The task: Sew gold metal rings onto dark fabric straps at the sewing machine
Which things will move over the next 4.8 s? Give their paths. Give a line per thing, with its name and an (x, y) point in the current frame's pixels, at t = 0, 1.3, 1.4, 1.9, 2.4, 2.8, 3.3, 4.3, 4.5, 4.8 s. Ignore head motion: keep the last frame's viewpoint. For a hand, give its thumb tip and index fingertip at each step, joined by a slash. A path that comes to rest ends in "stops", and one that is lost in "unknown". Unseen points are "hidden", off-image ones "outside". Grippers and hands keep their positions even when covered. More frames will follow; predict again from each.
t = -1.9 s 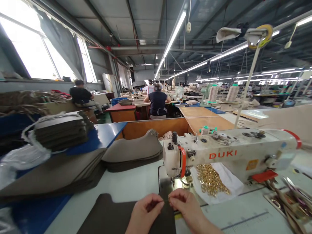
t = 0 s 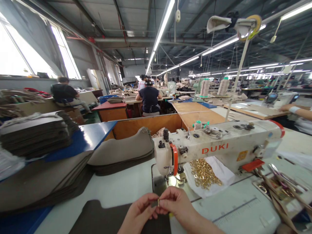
dark fabric panel: (117, 221) (117, 221) (117, 221) (117, 221) (117, 221) (117, 221) (120, 229) (123, 228) stops
gold metal ring: (158, 203) (159, 204) (159, 204) (160, 203) (161, 204) (167, 211) hidden hidden hidden hidden
short dark fabric strap: (156, 202) (158, 205) (158, 205) (159, 204) (160, 205) (170, 210) hidden hidden hidden hidden
left hand: (158, 203)/(159, 202) (158, 208)/(154, 207) (158, 208)/(154, 207) (159, 206)/(159, 204) (160, 210)/(161, 212) (156, 206)/(159, 195) (158, 204)/(162, 201) (162, 198)/(166, 203) stops
right hand: (158, 204)/(160, 204) (162, 210)/(163, 212) (162, 209)/(162, 209) (162, 207)/(161, 209) (164, 210)/(162, 214) (175, 212)/(174, 216) (162, 199)/(165, 203) (171, 201)/(169, 203) stops

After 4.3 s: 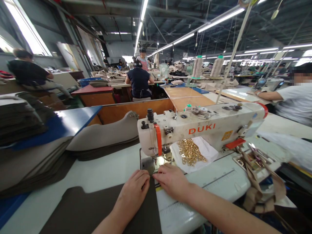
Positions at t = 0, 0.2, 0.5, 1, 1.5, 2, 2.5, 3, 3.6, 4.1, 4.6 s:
dark fabric panel: (105, 211) (105, 211) (105, 211) (105, 211) (105, 211) (105, 211) (105, 211) (105, 211) (106, 207) (108, 203) (117, 188)
left hand: (148, 177)/(152, 181) (148, 177)/(152, 182) (148, 178)/(152, 182) (149, 177)/(152, 181) (149, 178)/(153, 182) (150, 177)/(154, 181) (150, 177)/(154, 181) (150, 177)/(154, 180) (149, 177)/(154, 179) (149, 175)/(154, 176) (153, 164)/(158, 165)
right hand: (158, 179)/(156, 180) (158, 180)/(157, 181) (158, 181)/(157, 181) (159, 206)/(158, 200) (153, 203)/(150, 199) (153, 203)/(151, 198) (153, 203)/(151, 198) (153, 203)/(151, 198) (153, 191)/(151, 184) (156, 187)/(154, 183) (159, 175)/(158, 174)

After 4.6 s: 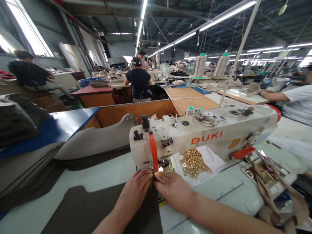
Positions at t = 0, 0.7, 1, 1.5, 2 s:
dark fabric panel: (106, 209) (108, 204) (106, 210) (104, 216) (105, 212)
left hand: (151, 177)/(156, 177) (152, 176)/(155, 175) (150, 177)/(155, 175) (146, 188)/(155, 178) (146, 187)/(155, 177)
right hand: (157, 188)/(156, 187) (157, 186)/(156, 185) (156, 190)/(155, 189) (156, 195)/(154, 193) (156, 192)/(155, 192)

